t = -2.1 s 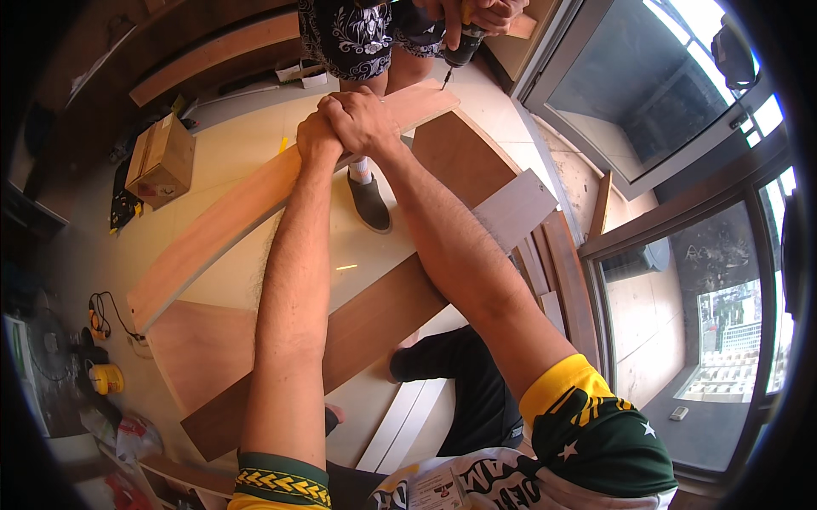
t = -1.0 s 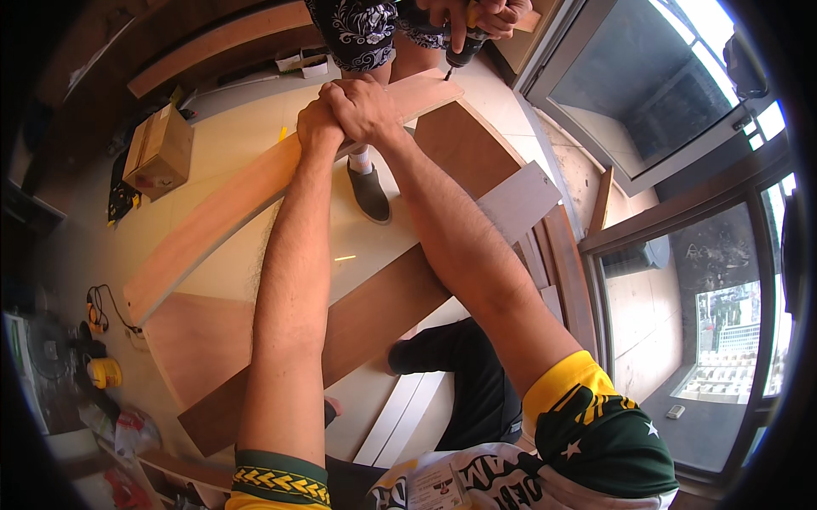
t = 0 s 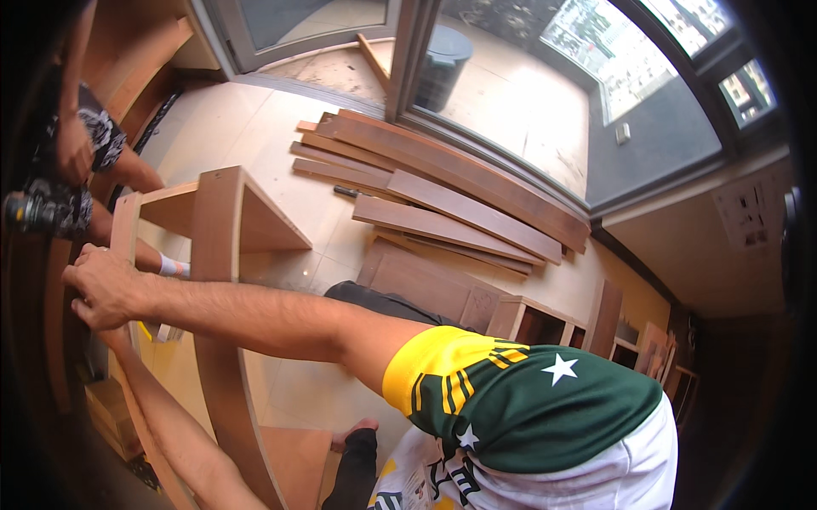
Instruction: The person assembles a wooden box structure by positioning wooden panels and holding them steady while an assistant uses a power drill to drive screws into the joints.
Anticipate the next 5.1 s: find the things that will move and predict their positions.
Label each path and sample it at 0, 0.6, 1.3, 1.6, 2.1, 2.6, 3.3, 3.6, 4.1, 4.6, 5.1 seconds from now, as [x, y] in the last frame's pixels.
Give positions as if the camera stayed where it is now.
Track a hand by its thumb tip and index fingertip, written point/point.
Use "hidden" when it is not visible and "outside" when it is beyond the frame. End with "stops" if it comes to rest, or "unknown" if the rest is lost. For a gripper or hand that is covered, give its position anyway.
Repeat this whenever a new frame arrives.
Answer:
wooden box frame: [211, 338] [211, 338] [211, 338] [211, 338] [211, 338] [211, 338] [211, 338] [211, 338] [211, 338] [221, 379] [172, 386]
long dark brown plank: [472, 214] [465, 216] [459, 216] [461, 174] outside [245, 493] outside [346, 178] [429, 217] hidden hidden
left hand: [101, 283]/[95, 283] outside outside outside outside outside outside outside [311, 507]/[308, 503] [322, 473]/[322, 477] [246, 500]/[248, 506]
right hand: [84, 303]/[79, 284] [472, 228]/[485, 210] [474, 236]/[488, 221] [483, 203]/[495, 179] [330, 294]/[327, 228] [199, 442]/[185, 381] [278, 378]/[185, 426] [394, 186]/[380, 106] [448, 246]/[457, 204] [279, 213]/[282, 208] [200, 221]/[211, 210]

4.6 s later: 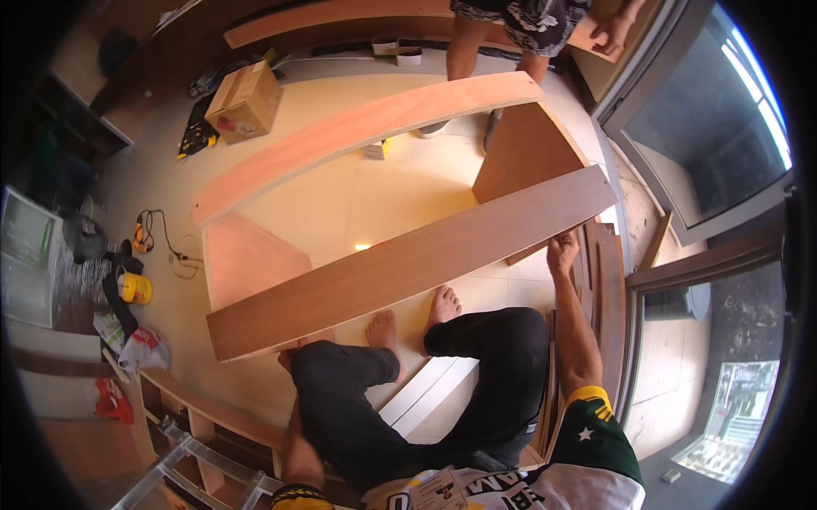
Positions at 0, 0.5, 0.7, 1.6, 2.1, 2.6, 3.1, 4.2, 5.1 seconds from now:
wooden box frame: [396, 223] [366, 170] [378, 199] [387, 199] [379, 199] stops
plank with light reddish face: [579, 365] [579, 365] [579, 365] [579, 365] [579, 365] [578, 385] [481, 272] [406, 277] [388, 288]
left hand: [294, 340]/[286, 339] [239, 268]/[230, 269] [257, 267]/[249, 264] [265, 327]/[258, 317] [255, 341]/[250, 329] [219, 296]/[208, 269] [260, 243]/[264, 227] [274, 332]/[264, 316] [278, 327]/[261, 314]
right hand: [545, 227]/[548, 228] [523, 160]/[534, 167] [502, 166]/[510, 167] [512, 268]/[514, 266] [557, 353]/[587, 354] [554, 387]/[571, 365] [572, 295]/[571, 271] [406, 253]/[423, 249] [527, 261]/[537, 245]

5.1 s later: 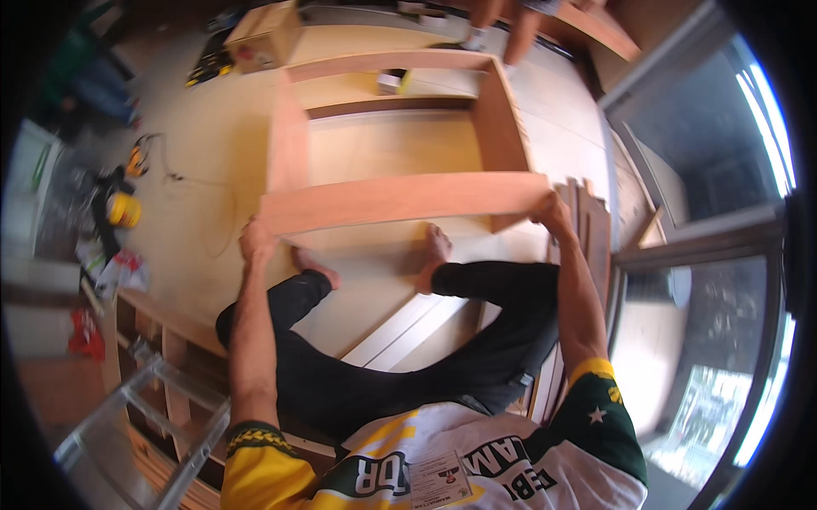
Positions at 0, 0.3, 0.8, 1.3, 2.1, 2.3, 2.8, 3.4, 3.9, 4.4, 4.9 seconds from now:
left hand: [276, 237]/[261, 222] [282, 235]/[265, 223] [292, 233]/[275, 218] [278, 232]/[263, 217] [268, 236]/[266, 221] [271, 234]/[262, 215] [275, 238]/[260, 217] [280, 235]/[271, 223] [281, 238]/[269, 221] [275, 235]/[259, 220] [266, 234]/[256, 226]
right hand: [532, 211]/[543, 200] [538, 210]/[552, 191] [540, 213]/[553, 198] [524, 204]/[539, 190] [545, 215]/[546, 201] [544, 207]/[548, 204] [545, 211]/[550, 196] [553, 211]/[558, 198] [547, 217]/[553, 204] [531, 214]/[543, 199] [541, 209]/[549, 201]

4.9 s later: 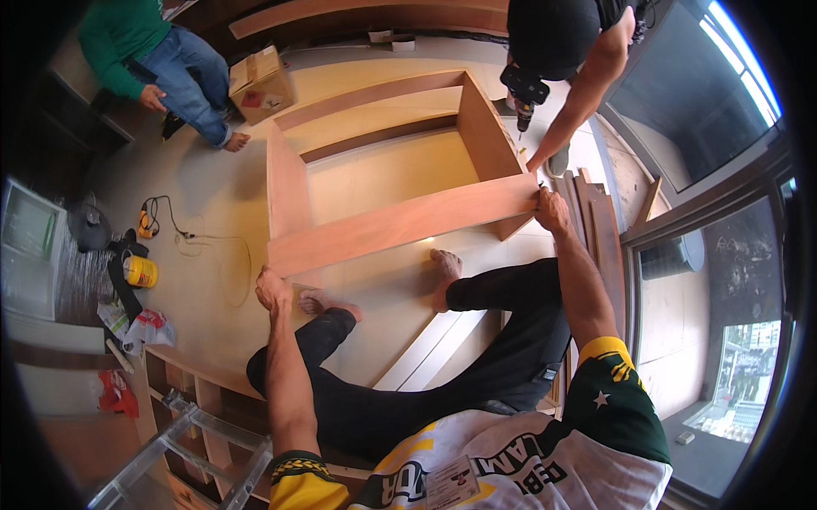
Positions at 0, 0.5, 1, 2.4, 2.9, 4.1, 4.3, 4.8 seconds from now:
plank with light reddish face: [402, 222] [406, 220] [412, 220] [419, 218] stops

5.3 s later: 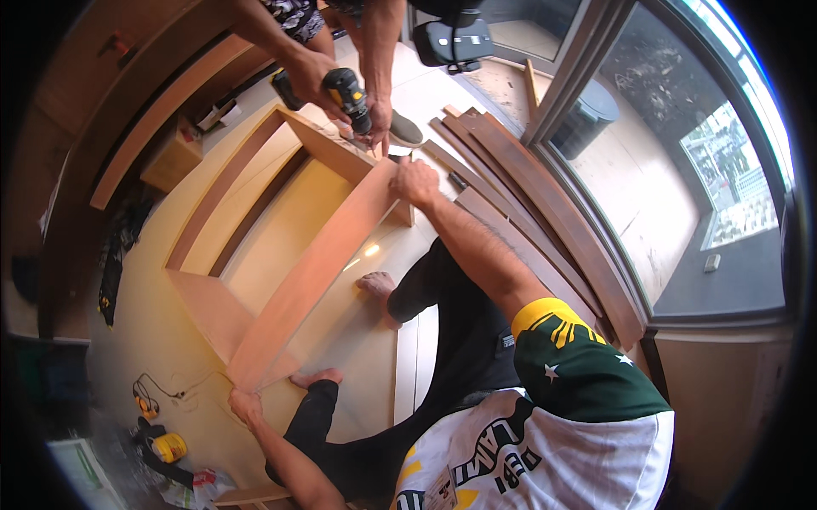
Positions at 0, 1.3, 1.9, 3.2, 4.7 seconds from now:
left hand: [257, 395]/[243, 391] [318, 306]/[285, 262] [331, 300]/[296, 258] stops
right hand: [394, 180]/[406, 171] [354, 244]/[362, 224] [357, 253]/[367, 227] [356, 258]/[368, 223] [357, 251]/[370, 226]

